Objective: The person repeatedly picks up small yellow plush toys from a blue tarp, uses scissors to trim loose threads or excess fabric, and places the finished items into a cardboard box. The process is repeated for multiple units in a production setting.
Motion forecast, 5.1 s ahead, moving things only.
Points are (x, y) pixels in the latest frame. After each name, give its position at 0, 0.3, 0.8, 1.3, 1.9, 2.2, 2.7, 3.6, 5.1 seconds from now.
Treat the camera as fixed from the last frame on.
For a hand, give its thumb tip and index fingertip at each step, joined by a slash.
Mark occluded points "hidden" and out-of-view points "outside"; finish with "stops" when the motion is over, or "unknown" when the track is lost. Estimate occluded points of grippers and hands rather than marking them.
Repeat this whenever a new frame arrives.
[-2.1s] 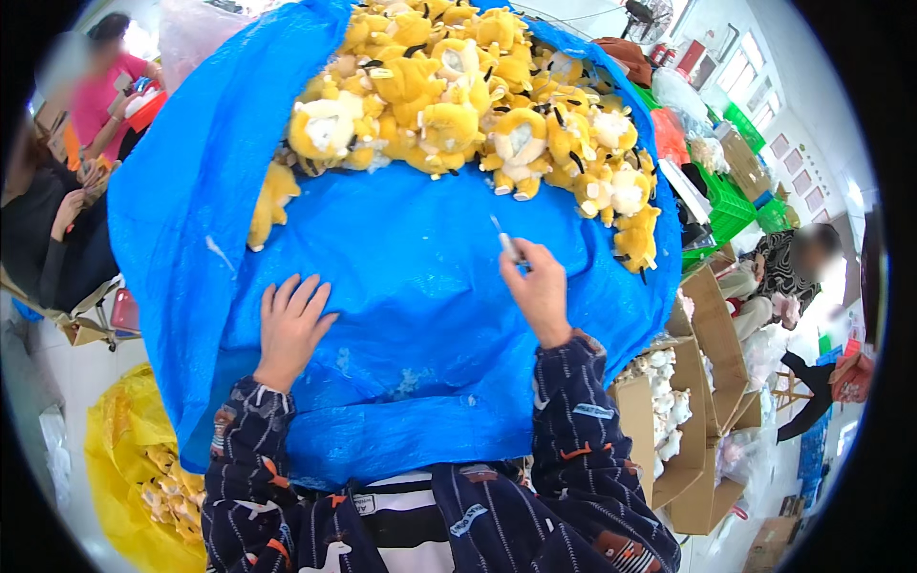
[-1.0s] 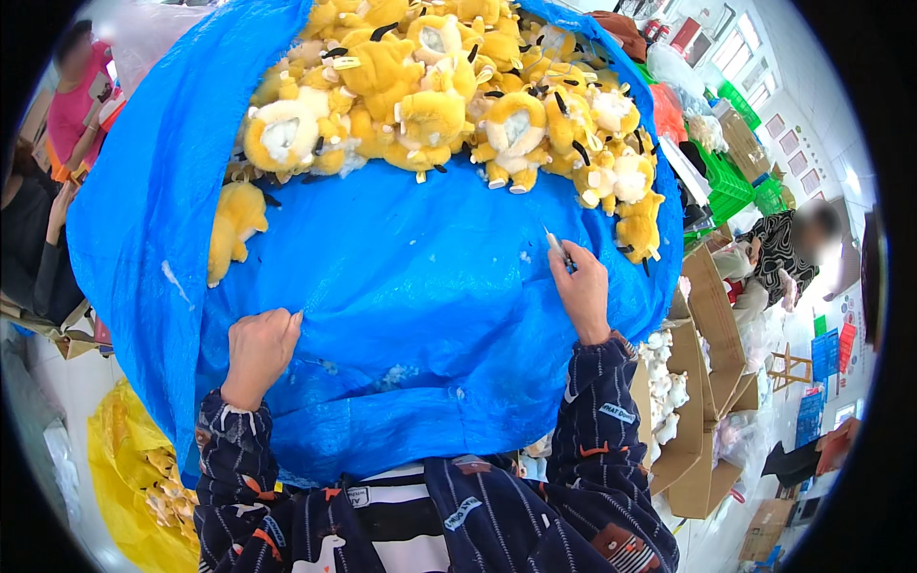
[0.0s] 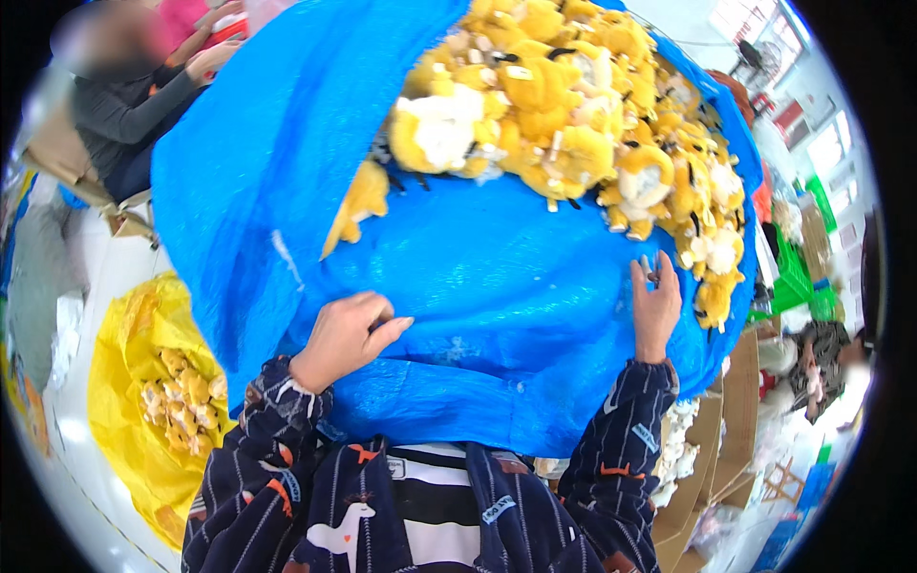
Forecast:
yellow plush toy: (360, 201) (319, 201) (328, 205) (348, 244) (393, 285) (418, 314) (454, 369) (443, 379) (458, 375)
black thread snips: (655, 272) (538, 258) (438, 263) (492, 345) (548, 351) (555, 352) (523, 368) hidden (513, 365)
left hand: (407, 325)/(382, 326) (309, 249)/(299, 224) (322, 255)/(306, 193) (329, 280)/(312, 235) (360, 311)/(401, 292) (398, 332)/(423, 314) (448, 395)/(460, 361) (436, 382)/(437, 349) (452, 406)/(452, 379)
right hand: (636, 265)/(662, 254) (511, 248)/(521, 224) (428, 270)/(433, 246) (480, 341)/(483, 328) (536, 338)/(538, 325) (540, 345)/(542, 335) (493, 368)/(491, 352) (451, 392)/(467, 360) (472, 373)/(489, 349)

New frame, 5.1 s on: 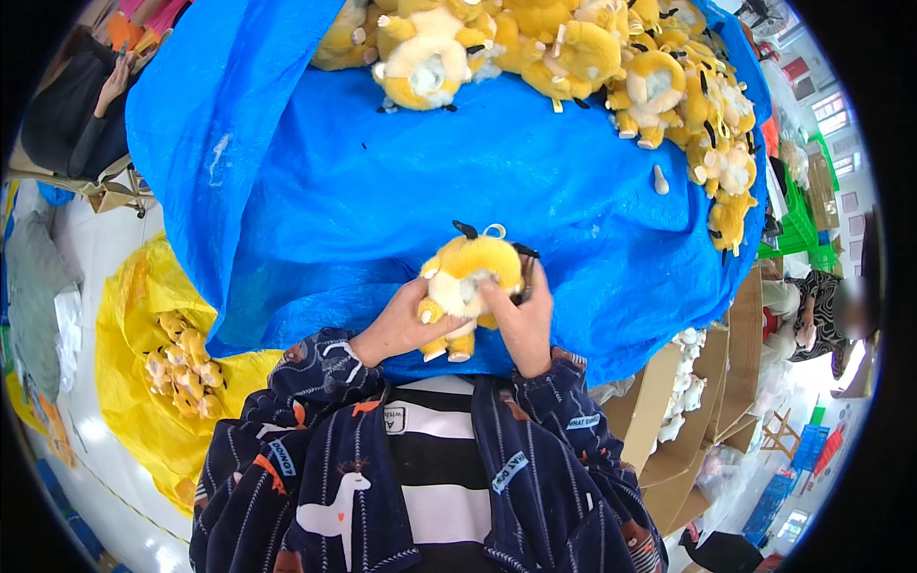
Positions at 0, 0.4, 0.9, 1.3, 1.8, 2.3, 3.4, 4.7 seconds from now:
yellow plush toy: (468, 286) (480, 304) (473, 297) (483, 316) (457, 285) (456, 265) (460, 235) (84, 349)
black thread snips: (527, 272) (484, 340) (480, 340) (478, 345) (518, 316) (524, 294) (521, 311) hidden
left hand: (465, 322)/(462, 293) (470, 344)/(476, 278) (469, 339)/(470, 277) (476, 357)/(484, 292) (461, 314)/(460, 263) (464, 292)/(457, 252) (420, 277)/(414, 238) (99, 362)/(70, 358)
right hand: (484, 282)/(500, 257) (449, 353)/(455, 314) (468, 346)/(478, 300) (457, 365)/(455, 325) (498, 312)/(503, 295) (510, 288)/(492, 280) (487, 295)/(500, 294) (433, 125)/(446, 101)

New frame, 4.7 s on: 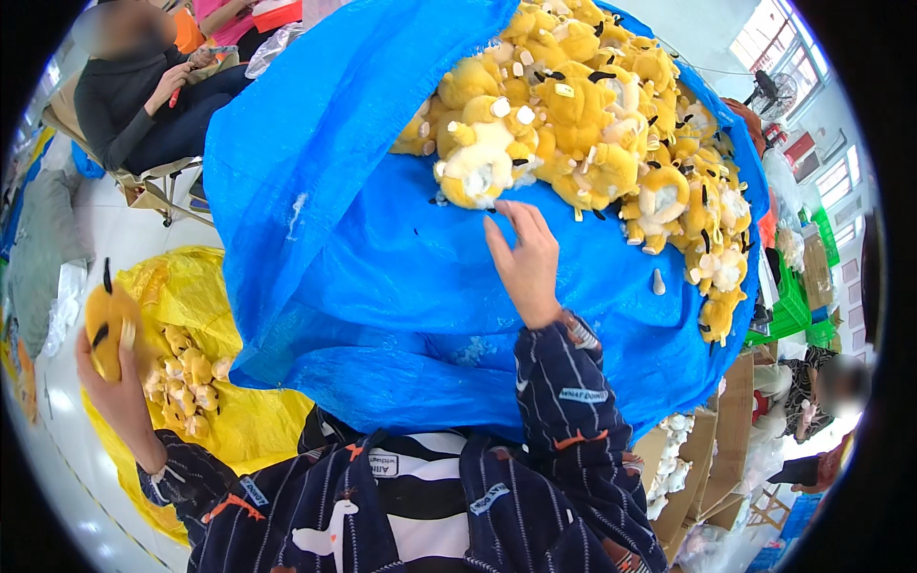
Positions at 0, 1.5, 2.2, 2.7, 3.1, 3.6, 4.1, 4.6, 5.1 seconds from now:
yellow plush toy: (480, 158) (455, 373) (471, 391) (464, 385) (465, 390) (464, 395) (466, 390) (461, 382) (489, 362)
black thread snips: hidden (585, 358) (534, 339) (483, 388) (500, 353) (509, 362) (500, 358) (522, 352) (545, 345)
left hand: (124, 345)/(92, 329) (451, 374)/(462, 341) (465, 394)/(477, 361) (468, 386)/(470, 353) (474, 385)/(467, 352) (453, 384)/(467, 363) (464, 385)/(472, 363) (459, 366)/(460, 346) (442, 378)/(440, 373)
right hand: (482, 225)/(497, 206) (554, 357)/(543, 360) (519, 337)/(522, 333) (475, 388)/(488, 371) (470, 391)/(496, 351) (489, 359)/(495, 351) (473, 378)/(489, 361) (475, 377)/(485, 353) (511, 354)/(515, 340)

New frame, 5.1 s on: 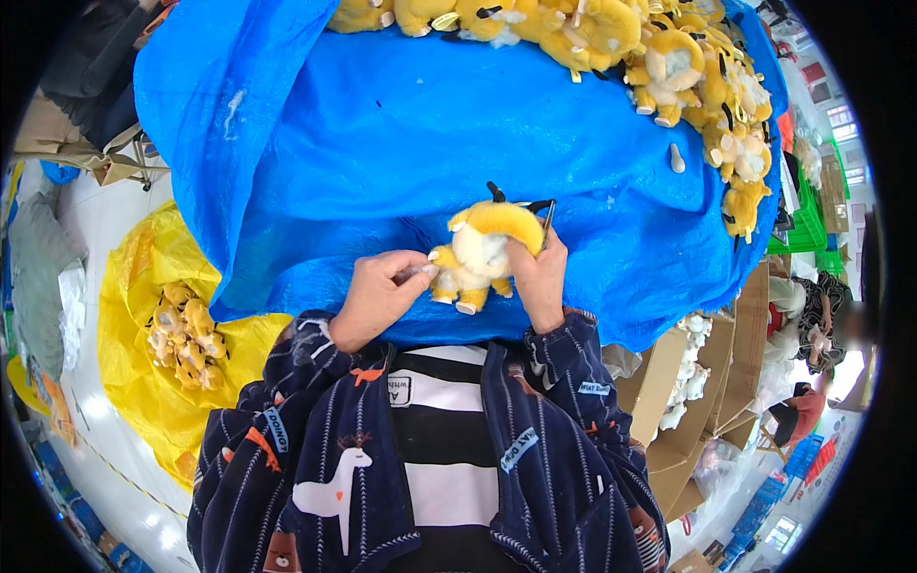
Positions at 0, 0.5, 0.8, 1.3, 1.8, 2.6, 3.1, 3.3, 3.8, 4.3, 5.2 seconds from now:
yellow plush toy: (487, 251) (452, 248) (451, 252) (432, 259) (480, 253) (478, 274) (480, 274) (460, 242) (442, 212) (429, 189) (436, 197)
black thread snips: (547, 225) (512, 235) (518, 232) (528, 226) (537, 221) (462, 311) (470, 312) (494, 288) (475, 308) (533, 294) (487, 255)
left hand: (432, 273)/(429, 268) (438, 247)/(419, 206) (438, 244)/(432, 222) (424, 249)/(420, 227) (462, 277)/(451, 219) (461, 308)/(463, 242) (470, 305)/(476, 233) (470, 275)/(466, 214) (451, 228)/(451, 198) (437, 195)/(446, 175) (433, 193)/(456, 184)
right hand: (509, 238)/(512, 221) (464, 252)/(478, 228) (445, 261)/(469, 229) (439, 272)/(457, 238) (490, 242)/(493, 222) (434, 334)/(432, 296) (444, 322)/(449, 280) (463, 297)/(472, 264) (474, 304)/(477, 268) (498, 271)/(503, 264) (488, 267)/(496, 232)

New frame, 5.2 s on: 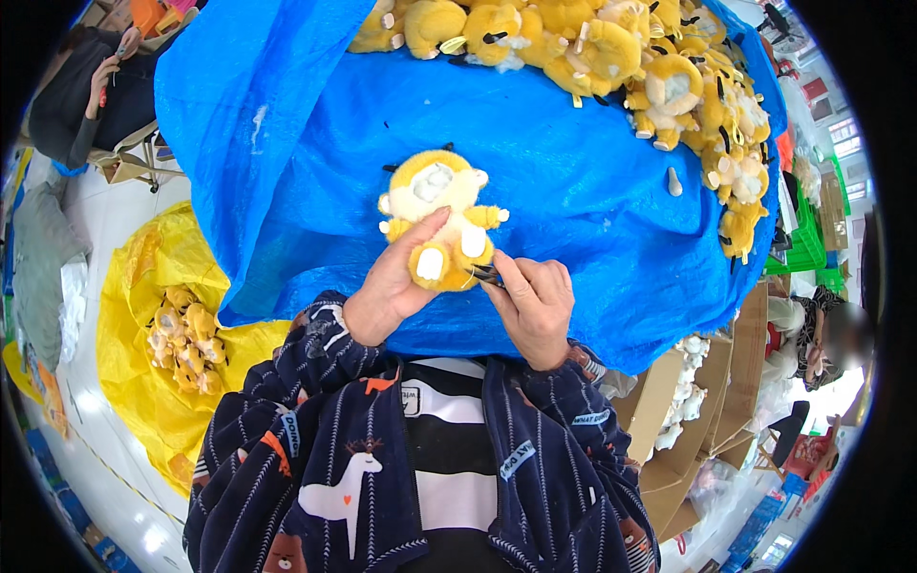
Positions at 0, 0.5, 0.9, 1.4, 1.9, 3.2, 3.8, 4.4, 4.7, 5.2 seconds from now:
yellow plush toy: (440, 218) (440, 223) (437, 222) (464, 198) (420, 234) hidden hidden hidden hidden hidden
yellow plush toy: (598, 59) (598, 59) (598, 59) (598, 59) (598, 59) (642, 44) (431, 252) (469, 269) (472, 264) (454, 267)
black thread snips: (487, 275) (458, 316) (516, 302) (512, 303) (519, 318) (662, 89) (547, 259) (518, 238) (518, 236) (504, 244)
left hand: (438, 214)/(460, 205) (456, 235)/(455, 211) (450, 237)/(448, 209) (416, 248)/(401, 211) (397, 225)/(414, 199) (269, 226)/(284, 228) (432, 250)/(437, 215) (441, 260)/(427, 206) (452, 268)/(451, 259) (435, 260)/(433, 227)
right hand: (488, 286)/(496, 253) (464, 315)/(462, 281) (474, 296)/(494, 285) (487, 289)/(487, 274) (472, 310)/(485, 284) (629, 71)/(656, 67) (499, 265)/(508, 226) (476, 259)/(491, 246) (476, 258)/(494, 246) (457, 265)/(470, 249)

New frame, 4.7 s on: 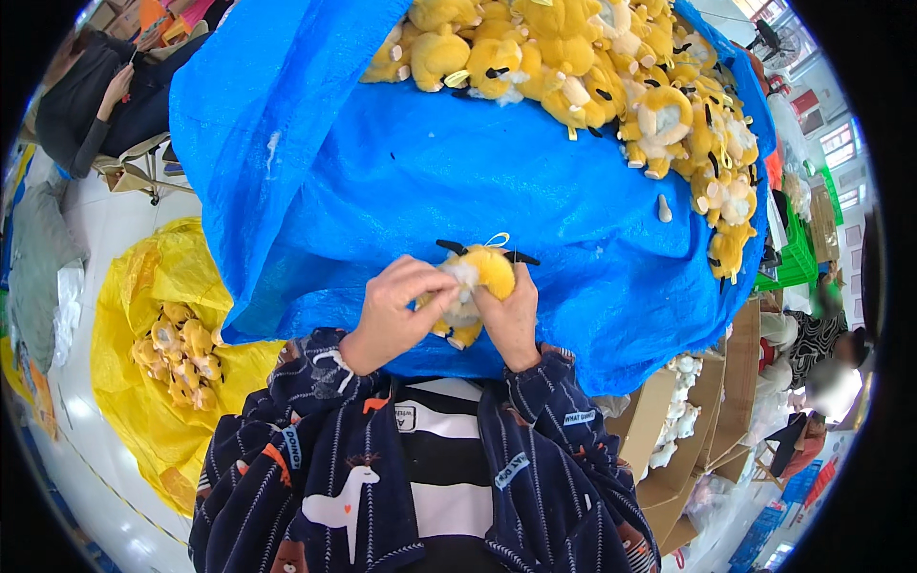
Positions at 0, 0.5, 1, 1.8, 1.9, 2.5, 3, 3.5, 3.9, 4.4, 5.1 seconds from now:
yellow plush toy: (471, 291) (455, 293) (463, 289) (467, 291) (458, 294) (470, 294) (479, 313) (467, 295) (472, 298) (480, 295) (455, 287)
black thread snips: (514, 264) (501, 271) hidden hidden hidden (527, 266) (485, 344) (524, 334) (540, 326) (505, 322) (543, 305)
left hand: (452, 294)/(452, 285) (435, 286)/(434, 254) (450, 299)/(446, 266) (452, 292)/(451, 269) (447, 287)/(449, 260) (467, 325)/(469, 289) (469, 348)/(467, 294) (461, 318)/(456, 271) (444, 308)/(453, 263) (442, 315)/(459, 269) (454, 306)/(465, 279)
right hand: (474, 284)/(492, 273) (457, 291)/(469, 276) (464, 294)/(475, 275) (472, 291)/(479, 262) (462, 296)/(472, 264) (491, 283)/(504, 256) (445, 370)/(448, 323) (494, 327)/(500, 303) (501, 318)/(506, 307) (475, 314)/(483, 304) (512, 290)/(517, 276)

